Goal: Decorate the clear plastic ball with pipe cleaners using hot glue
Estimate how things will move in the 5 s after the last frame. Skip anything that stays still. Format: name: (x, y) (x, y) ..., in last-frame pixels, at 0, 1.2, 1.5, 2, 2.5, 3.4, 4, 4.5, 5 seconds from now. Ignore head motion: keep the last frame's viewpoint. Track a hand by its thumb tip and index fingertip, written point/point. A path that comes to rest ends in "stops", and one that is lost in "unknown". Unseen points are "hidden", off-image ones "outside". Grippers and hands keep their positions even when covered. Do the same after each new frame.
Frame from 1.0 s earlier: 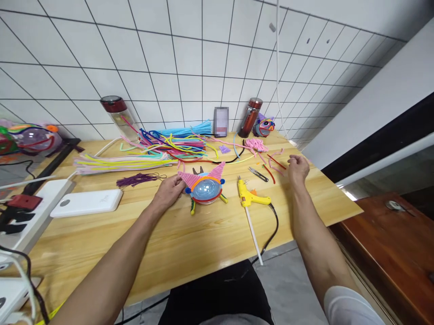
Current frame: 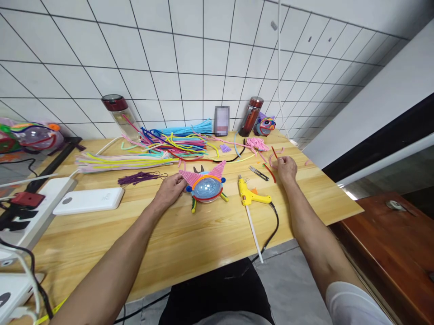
long red pipe cleaner piece: (276, 156) (277, 154) (276, 150) (252, 168) (241, 201) (232, 214) (222, 215) (230, 207) (229, 205)
left hand: (189, 180)/(186, 187) (188, 181)/(184, 187) (187, 180)/(185, 184) (174, 167)/(176, 173) (165, 164)/(169, 168) (222, 199)/(223, 201) (218, 202)/(219, 203) (217, 202)/(219, 203) (215, 199)/(217, 202)
right hand: (280, 159)/(278, 162) (280, 158)/(279, 159) (279, 154)/(278, 154) (263, 166)/(264, 168) (257, 189)/(257, 192) (248, 201)/(245, 200) (230, 211)/(238, 210) (244, 196)/(246, 198) (272, 173)/(273, 175)

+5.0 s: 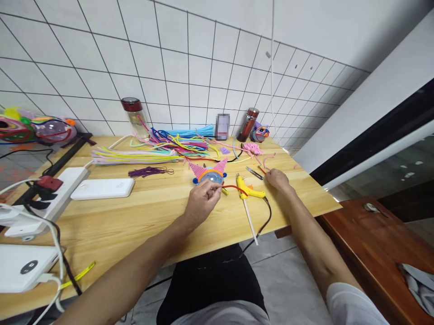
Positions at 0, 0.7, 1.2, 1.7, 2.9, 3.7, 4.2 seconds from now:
long red pipe cleaner piece: (233, 187) (227, 183) (226, 185) (231, 183) (228, 180) (226, 181) (231, 182)
short red pipe cleaner piece: (262, 171) (228, 184) (226, 186) (232, 185) (233, 183) (229, 182) (232, 182)
left hand: (219, 187)/(221, 190) (222, 186)/(219, 187) (223, 188)/(222, 182) (218, 178)/(214, 182) (218, 179)/(214, 178) (219, 184)/(219, 184) (224, 184)/(226, 191)
right hand: (266, 173)/(266, 175) (238, 184)/(237, 188) (237, 189)/(235, 192) (245, 183)/(234, 181) (240, 194)/(235, 184) (238, 186)/(233, 183) (241, 182)/(237, 182)

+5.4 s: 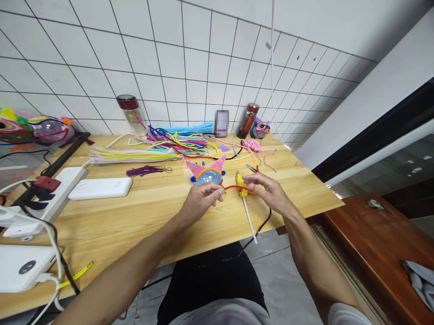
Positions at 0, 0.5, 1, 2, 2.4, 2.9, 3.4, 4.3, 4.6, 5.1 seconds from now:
long red pipe cleaner piece: (237, 187) (235, 205) (232, 200) (238, 191) (239, 190) (237, 188) (235, 187) (211, 179) (205, 181) (204, 182)
left hand: (226, 191)/(223, 195) (228, 193)/(223, 197) (227, 191)/(223, 195) (230, 203)/(230, 186) (228, 199)/(228, 190) (226, 196)/(227, 194) (224, 194)/(226, 192) (198, 181)/(200, 184) (193, 185)/(197, 188) (193, 185)/(197, 188)
right hand: (247, 184)/(242, 180) (234, 205)/(226, 201) (230, 207)/(227, 206) (239, 197)/(235, 197) (239, 197)/(235, 198) (240, 191)/(237, 181) (241, 192)/(236, 177) (242, 187)/(239, 176) stops

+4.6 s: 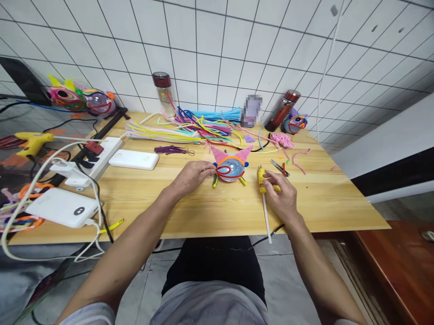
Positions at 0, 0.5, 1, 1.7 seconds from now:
long red pipe cleaner piece: (225, 169) (224, 170) (290, 240) hidden
left hand: (214, 171)/(217, 174) (213, 171)/(217, 175) (214, 171)/(216, 175) (211, 161)/(207, 169)
right hand: (265, 180)/(263, 172) (264, 179)/(262, 172) (263, 180)/(261, 173) (336, 201)/(332, 195)

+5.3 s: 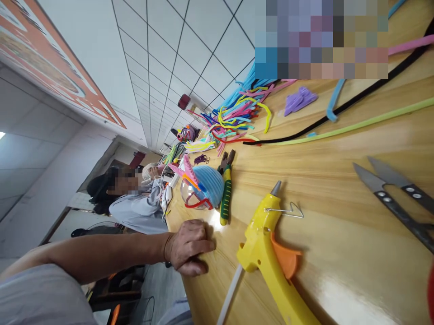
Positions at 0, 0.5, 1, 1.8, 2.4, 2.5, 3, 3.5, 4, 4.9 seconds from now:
long red pipe cleaner piece: hidden hidden hidden (163, 283) (162, 282) (160, 279) (151, 282) (150, 255) (144, 222) (140, 243)
left hand: (202, 273)/(217, 250) (206, 268)/(216, 250) (203, 277)/(218, 261) (159, 271)/(167, 274) (168, 260)/(180, 257) (168, 258)/(181, 258) (165, 263)/(179, 263) (161, 272)/(163, 229) (147, 230)/(159, 232) (155, 251)/(153, 223)

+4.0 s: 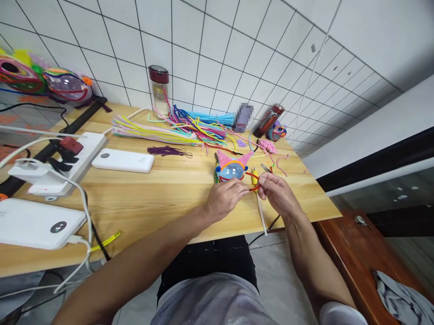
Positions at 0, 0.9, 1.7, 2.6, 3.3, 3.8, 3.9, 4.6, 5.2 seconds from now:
long red pipe cleaner piece: (256, 181) (262, 190) (239, 186) (241, 185) (242, 186) (242, 187) (240, 181) stops
left hand: (248, 191)/(249, 191) (251, 201)/(252, 184) (231, 189)/(231, 185) (228, 186)/(228, 184) (226, 185)/(226, 189) (227, 186)/(224, 191) (226, 184)/(222, 190) (229, 186)/(227, 191) (230, 190)/(231, 194)
right hand: (256, 178)/(260, 184) (263, 188)/(264, 192) (240, 190)/(237, 182) (243, 188)/(240, 183) (243, 190)/(241, 182) (243, 191)/(242, 186) (242, 193)/(239, 189) (239, 192)/(232, 191) (238, 189)/(233, 192)

